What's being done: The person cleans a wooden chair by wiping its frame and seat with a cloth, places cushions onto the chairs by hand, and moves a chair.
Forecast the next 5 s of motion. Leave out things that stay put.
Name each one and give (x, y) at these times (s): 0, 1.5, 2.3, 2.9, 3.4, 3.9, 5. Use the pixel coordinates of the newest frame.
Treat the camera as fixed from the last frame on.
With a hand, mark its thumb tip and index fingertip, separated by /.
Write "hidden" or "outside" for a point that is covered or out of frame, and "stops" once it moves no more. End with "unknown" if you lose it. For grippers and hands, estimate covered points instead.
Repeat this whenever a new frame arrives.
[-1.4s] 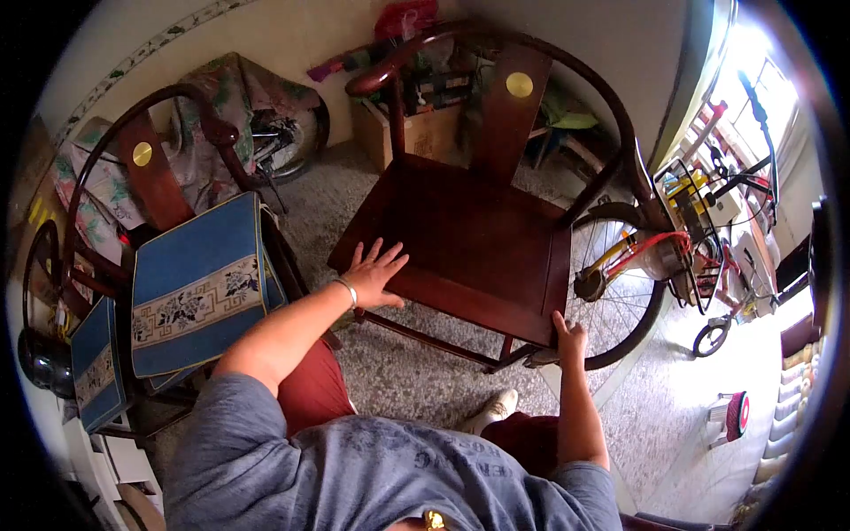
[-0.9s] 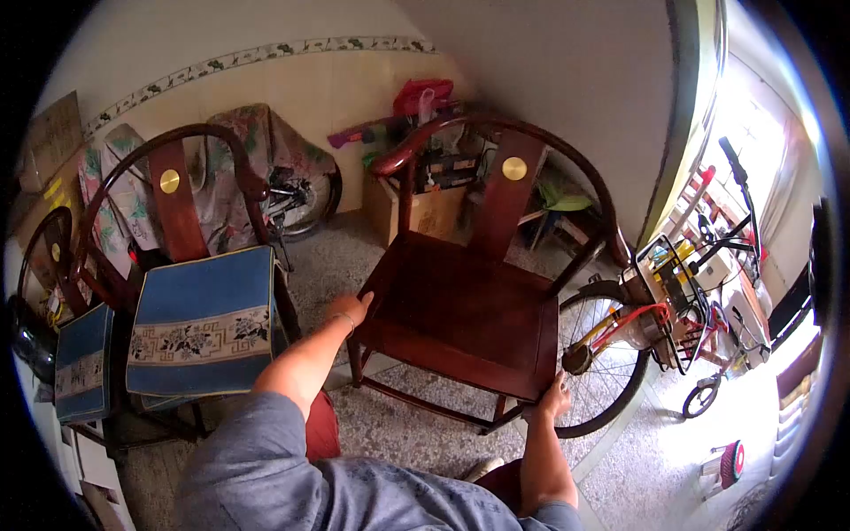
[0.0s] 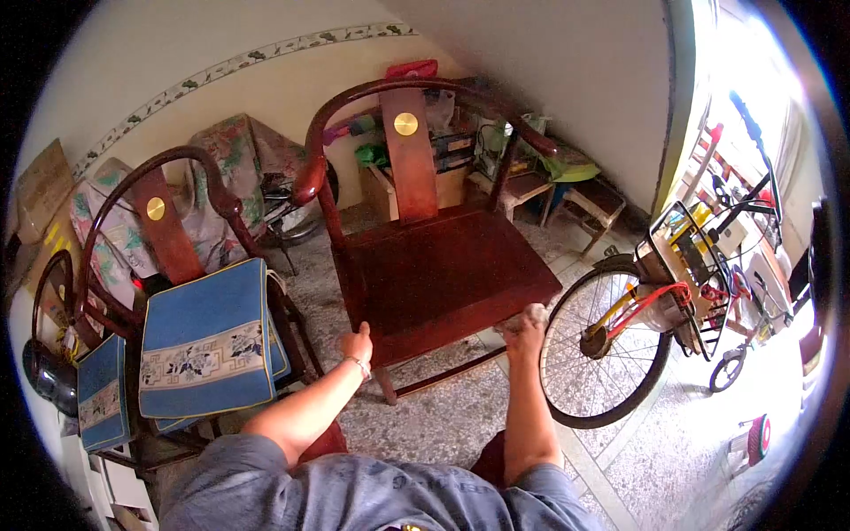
dark red wooden armchair: (428, 239) (432, 207) stops
blue patterned seat cushion: (206, 341) (206, 348) (267, 368) (392, 354) (491, 160) (461, 115) (445, 128)
grey-brown cleaning cloth: (521, 320) (450, 338) (337, 464) (423, 359) (506, 237) (486, 172) (457, 166)
left hand: (364, 321)/(359, 337) (236, 415)/(213, 372) (355, 397)/(341, 392) (231, 347)/(229, 342) (265, 351)/(251, 337) stops
right hand: (520, 315)/(524, 305) (470, 321)/(463, 316) (322, 449)/(317, 408) (444, 370)/(443, 353) (560, 189)/(549, 182) (530, 115)/(510, 113) (488, 126)/(480, 127)

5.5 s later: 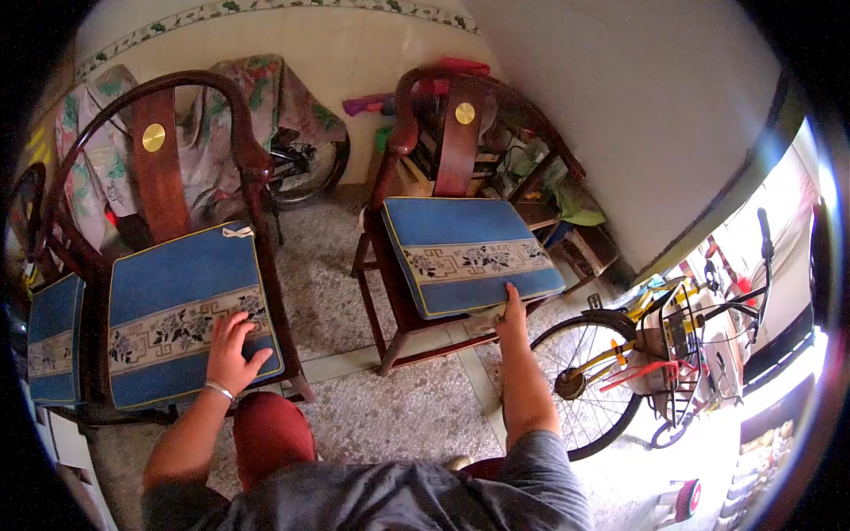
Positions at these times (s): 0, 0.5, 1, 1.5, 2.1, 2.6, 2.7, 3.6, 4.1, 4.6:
grey-brown cleaning cloth: (486, 320) (500, 354) (511, 378) (471, 346) (465, 350) (471, 413) (458, 423) (491, 422) (472, 413) (481, 423)
left hand: (268, 353)/(251, 329) (267, 354)/(253, 330) (269, 352)/(255, 329) (269, 353)/(256, 331) (268, 350)/(256, 332) (268, 348)/(258, 322) (269, 354)/(267, 324) (305, 384)/(304, 369) (302, 370)/(301, 348) (312, 358)/(303, 348)
right hand: (509, 285)/(505, 281) (500, 322)/(496, 325) (505, 342)/(509, 345) (486, 298)/(510, 308) (475, 306)/(503, 305) (460, 398)/(462, 374) (451, 416)/(451, 391) (489, 423)/(488, 412) (465, 412)/(471, 408) (476, 419)/(478, 412)

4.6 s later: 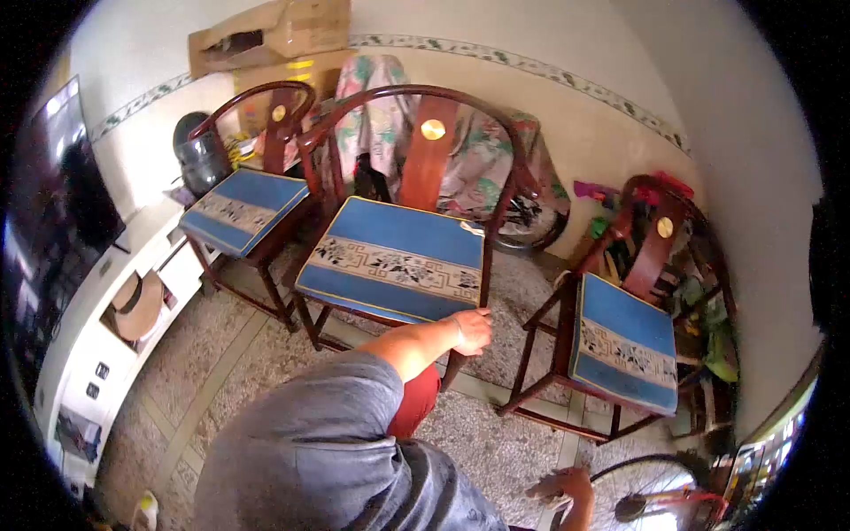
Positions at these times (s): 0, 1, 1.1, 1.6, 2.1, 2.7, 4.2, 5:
dark red wooden armchair: (631, 312) (631, 312) (631, 312) (641, 315) (664, 324) (656, 326) (667, 337) (659, 307)
blue patterned seat cushion: (626, 345) (626, 345) (626, 345) (629, 353) (655, 359) (645, 368) (651, 379) (649, 347)
grey-brown cleaning cloth: (551, 489) (569, 441) (554, 439) (572, 455) (583, 460) (584, 453) (615, 435) (618, 394)
left hand: (479, 352)/(476, 342) (558, 337)/(541, 319) (573, 324)/(548, 318) (595, 329)/(580, 326) (635, 346)/(605, 334) (608, 348)/(594, 353) (619, 348)/(605, 357) (608, 318)/(603, 326)
right hand: (551, 481)/(555, 479) (568, 439)/(582, 424) (566, 442)/(579, 428) (578, 453)/(583, 443) (584, 462)/(590, 451) (600, 442)/(595, 441) (647, 412)/(642, 417) (647, 374)/(645, 379)

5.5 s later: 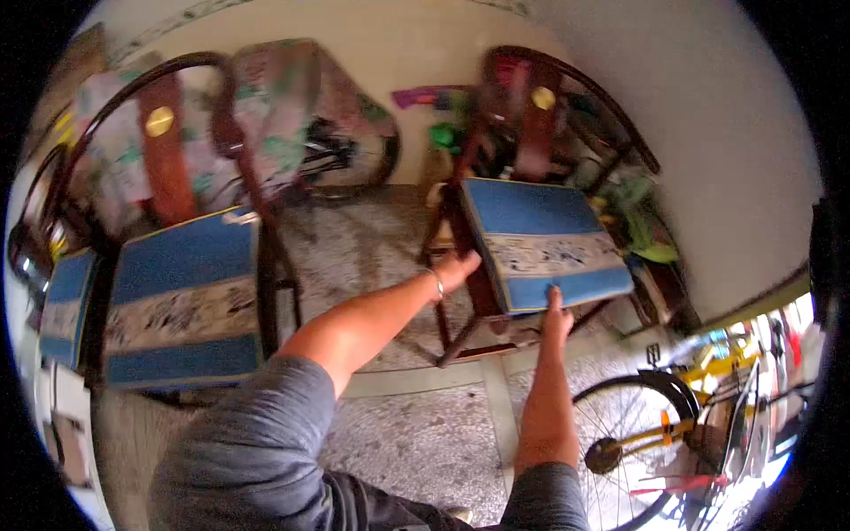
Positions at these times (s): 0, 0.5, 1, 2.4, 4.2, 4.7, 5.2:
dark red wooden armchair: (179, 236) (179, 236) (168, 240) (321, 178) (334, 164) stops
blue patterned seat cushion: (186, 303) (186, 303) (177, 306) (336, 234) (343, 215) stops
grey-brown cleaning cloth: (526, 333) (372, 376) (301, 389) (403, 322) hidden (478, 462) (453, 475)
left hand: (478, 257)/(460, 258) (112, 338)/(100, 326) (99, 343)/(106, 346) (229, 278)/(234, 278) unknown
right hand: (553, 287)/(548, 301) (378, 330)/(381, 344) (259, 337)/(287, 339) (437, 265)/(458, 288) unknown

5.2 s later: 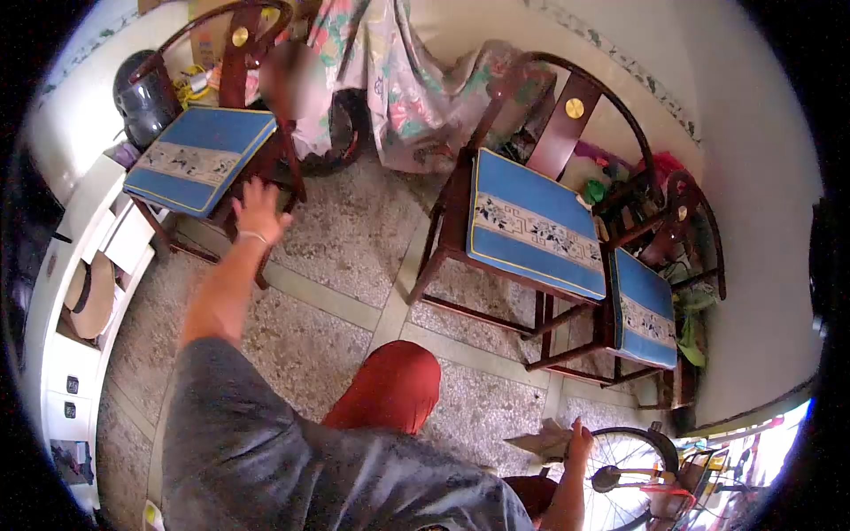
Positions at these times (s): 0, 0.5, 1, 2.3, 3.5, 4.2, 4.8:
left hand: (285, 219)/(271, 187) (447, 347)/(458, 312) (447, 353)/(452, 332) stops
right hand: (577, 421)/(570, 432) (542, 436)/(560, 419) (553, 444)/(566, 428) (545, 450)/(557, 435) stops

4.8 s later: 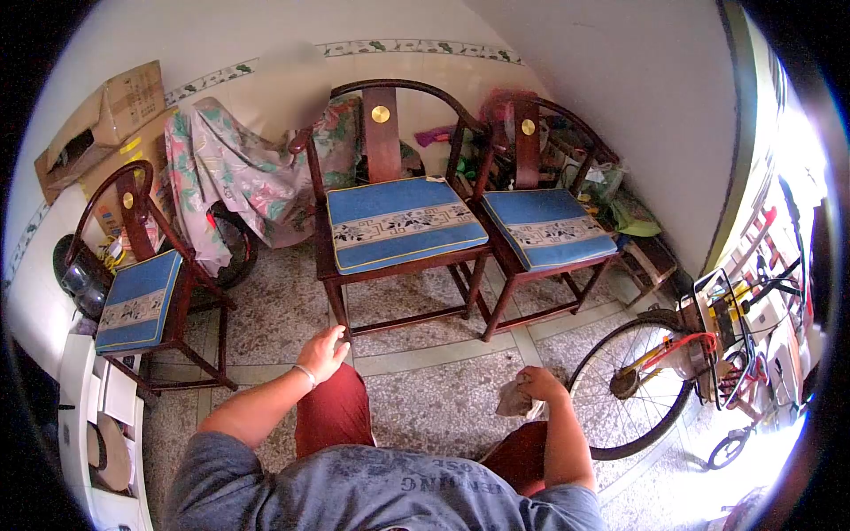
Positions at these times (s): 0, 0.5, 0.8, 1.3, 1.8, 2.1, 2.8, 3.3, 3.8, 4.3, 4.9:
grey-brown cleaning cloth: (515, 398) (516, 398) (514, 400) (510, 396) (516, 404) (517, 407) (493, 391) (494, 367) (498, 363) (578, 471) outside
left hand: (347, 346)/(341, 330) (346, 346)/(342, 331) (349, 347)/(343, 328) (346, 347)/(341, 328) (347, 344)/(341, 323) (346, 345)/(340, 324) (355, 360)/(350, 355) (362, 367)/(366, 361) (385, 358)/(392, 357) (328, 348)/(354, 343) (226, 293)/(249, 290)
right hand: (518, 388)/(517, 374) (517, 391)/(518, 377) (517, 388)/(521, 376) (524, 385)/(521, 381) (523, 388)/(524, 379) (524, 391)/(523, 382) (505, 377)/(503, 369) (507, 365)/(508, 354) (505, 369)/(505, 362) (607, 474)/(612, 471) outside

